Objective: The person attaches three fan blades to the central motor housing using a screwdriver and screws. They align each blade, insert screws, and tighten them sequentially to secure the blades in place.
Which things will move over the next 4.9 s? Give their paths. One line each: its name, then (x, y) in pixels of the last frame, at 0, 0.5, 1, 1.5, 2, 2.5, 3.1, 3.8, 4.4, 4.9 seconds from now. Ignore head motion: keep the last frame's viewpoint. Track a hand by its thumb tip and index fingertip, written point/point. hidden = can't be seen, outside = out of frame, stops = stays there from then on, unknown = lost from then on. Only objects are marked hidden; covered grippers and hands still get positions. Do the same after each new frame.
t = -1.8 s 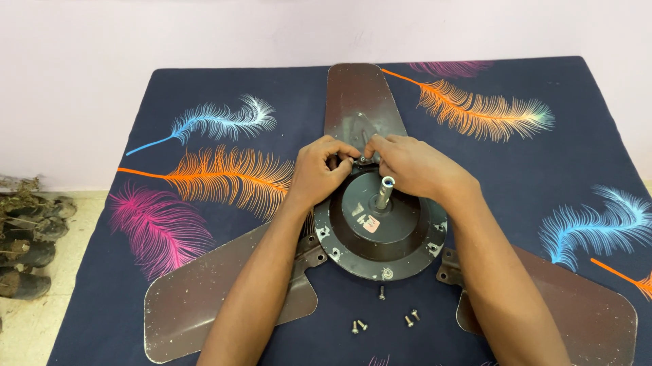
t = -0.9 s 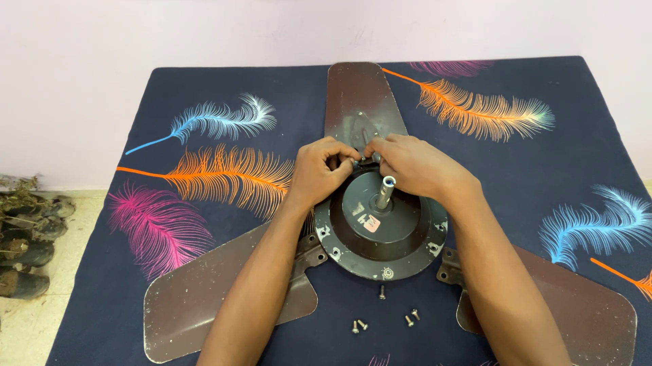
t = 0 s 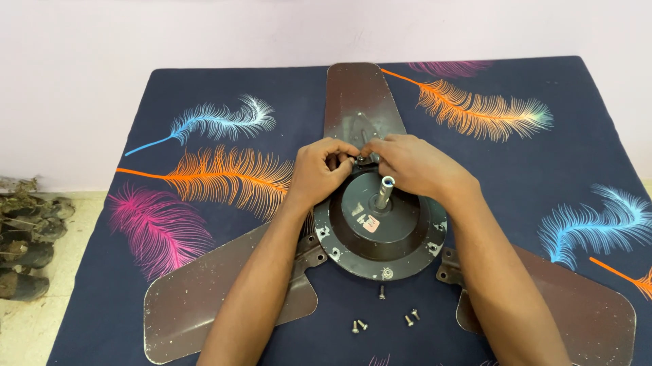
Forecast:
brown metal fan blade: (361, 109) (359, 108) (359, 109) (357, 110) (359, 109) (359, 110) (330, 111) (327, 116) stops
yellow-handled screwdriver: hidden hidden hidden hidden (462, 286) (462, 298) (429, 267) (425, 271) (419, 275) (417, 274)
small silver screw: (360, 159) (358, 158) (368, 148) hidden hidden hidden (374, 298) stops
left hand: (350, 160)/(353, 150) (350, 159)/(353, 149) (351, 160)/(356, 149) (354, 166)/(359, 148) (355, 162)/(360, 144) (357, 159)/(354, 145) (288, 142)/(285, 127) (331, 125)/(322, 117) (377, 277)/(382, 265) (376, 278)/(382, 268)
right hand: (382, 167)/(369, 152) (363, 163)/(368, 153) (369, 148)/(374, 136) (375, 198)/(375, 179) (390, 316)/(377, 299) (378, 319)/(369, 296) (403, 297)/(399, 261) (477, 271)/(462, 258) (434, 277)/(426, 260) (429, 270)/(429, 251)

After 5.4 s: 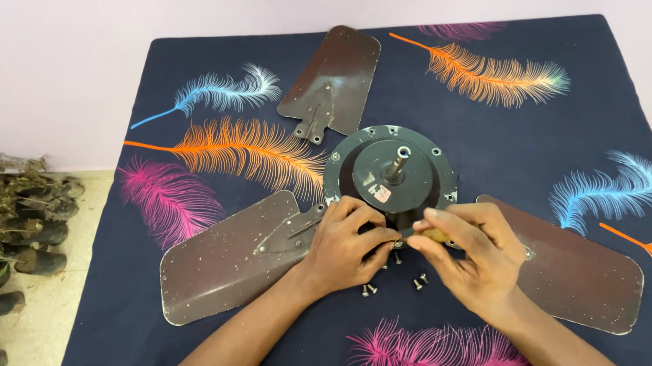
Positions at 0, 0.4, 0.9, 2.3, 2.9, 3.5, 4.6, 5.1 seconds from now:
yellow-handled screwdriver: (432, 235) (417, 238) (415, 236) (435, 242) (444, 246) hidden hidden hidden
right hand: (415, 239)/(434, 212) (402, 246)/(418, 220) (414, 243)/(422, 221) (423, 243)/(447, 217) (443, 251)/(454, 217) (433, 257)/(411, 238) (433, 256)/(407, 231) (432, 258)/(405, 232)

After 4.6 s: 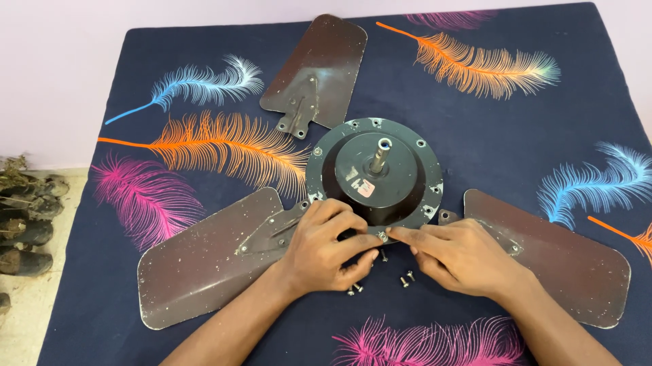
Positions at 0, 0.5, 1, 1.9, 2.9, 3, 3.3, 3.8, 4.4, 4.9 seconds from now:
right hand: (418, 253)/(391, 229) (417, 255)/(389, 229) (418, 253)/(392, 230) (416, 255)/(390, 231) (418, 253)/(393, 229) (418, 255)/(390, 228) (417, 254)/(394, 229) (419, 255)/(396, 231) (418, 256)/(394, 230) (419, 252)/(399, 216)

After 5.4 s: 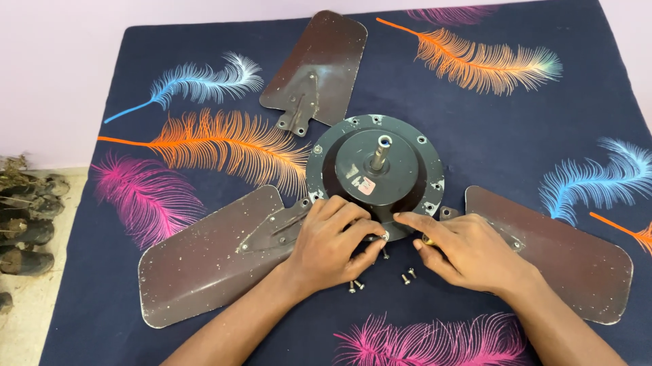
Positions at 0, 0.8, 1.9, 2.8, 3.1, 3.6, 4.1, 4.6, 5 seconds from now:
yellow-handled screwdriver: (428, 240) hidden (447, 220) (317, 130) (315, 131) (311, 130) (316, 126) (310, 127) (316, 126)
small silver screw: (385, 236) (385, 232) (386, 295) (381, 292) stops
left hand: (381, 242)/(378, 231) (383, 240)/(379, 232) (384, 283)/(386, 266) (310, 155)/(314, 142) (311, 155)/(315, 141) (311, 154)/(315, 140) (313, 154)/(316, 140) (313, 154)/(314, 142) (312, 154)/(311, 144)
right hand: (419, 248)/(400, 213) (413, 247)/(395, 219) (429, 223)/(421, 197) (308, 117)/(303, 91) (305, 116)/(304, 93) (302, 115)/(299, 85) (310, 110)/(303, 89) (310, 122)/(286, 97) (314, 114)/(302, 92)

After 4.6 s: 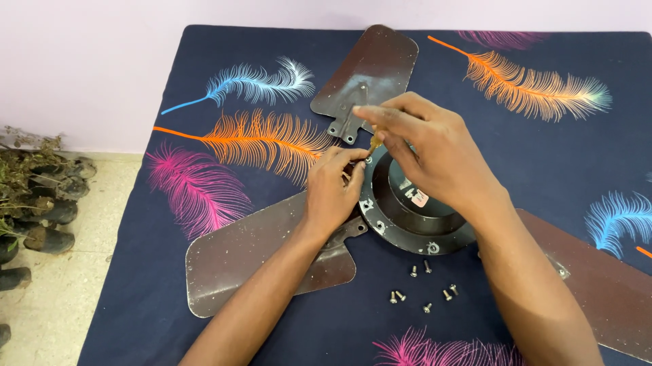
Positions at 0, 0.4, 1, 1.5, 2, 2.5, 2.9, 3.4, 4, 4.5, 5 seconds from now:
yellow-handled screwdriver: (378, 138) (382, 137) (388, 133) (383, 133) (386, 174) (387, 173) (388, 172) (386, 173) stops
right hand: (378, 133)/(359, 107) (382, 126)/(373, 103) (399, 128)/(387, 117) (390, 125)/(377, 106) (383, 194)/(376, 171) (375, 192)/(374, 162) (376, 194)/(373, 160) (373, 196)/(372, 161) stops

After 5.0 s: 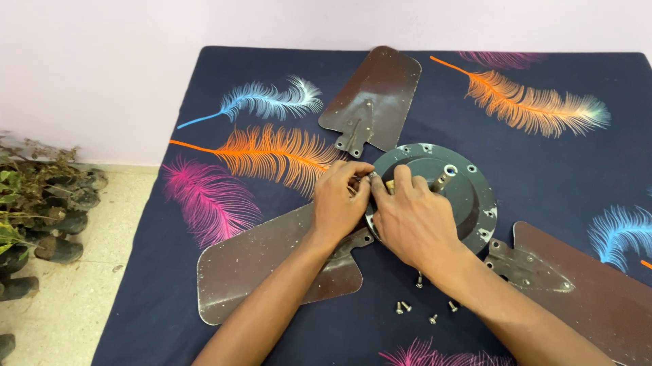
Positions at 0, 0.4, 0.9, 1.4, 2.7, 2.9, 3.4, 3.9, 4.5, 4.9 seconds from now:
yellow-handled screwdriver: (390, 187) (390, 186) (392, 185) (393, 185) (395, 185) (406, 189) (570, 220) (571, 225) (539, 235) (523, 236)
small silver screw: (372, 175) (371, 174) (373, 173) (373, 173) (374, 174) (374, 175) hidden hidden hidden (435, 311)
left hand: (366, 178)/(369, 166) (367, 178)/(365, 172) (367, 177)/(366, 172) (367, 178)/(366, 172) (373, 178)/(368, 173) (372, 179)/(367, 173) (415, 256)/(420, 248) (427, 326)/(428, 318) (454, 292)/(463, 272) (485, 267)/(484, 224)
right hand: (378, 209)/(375, 173) (379, 209)/(378, 173) (380, 209)/(380, 172) (379, 208)/(381, 173) (380, 209)/(384, 176) (393, 211)/(386, 182) (543, 237)/(519, 197) (550, 243)/(528, 222) (499, 259)/(502, 230) (510, 260)/(494, 211)

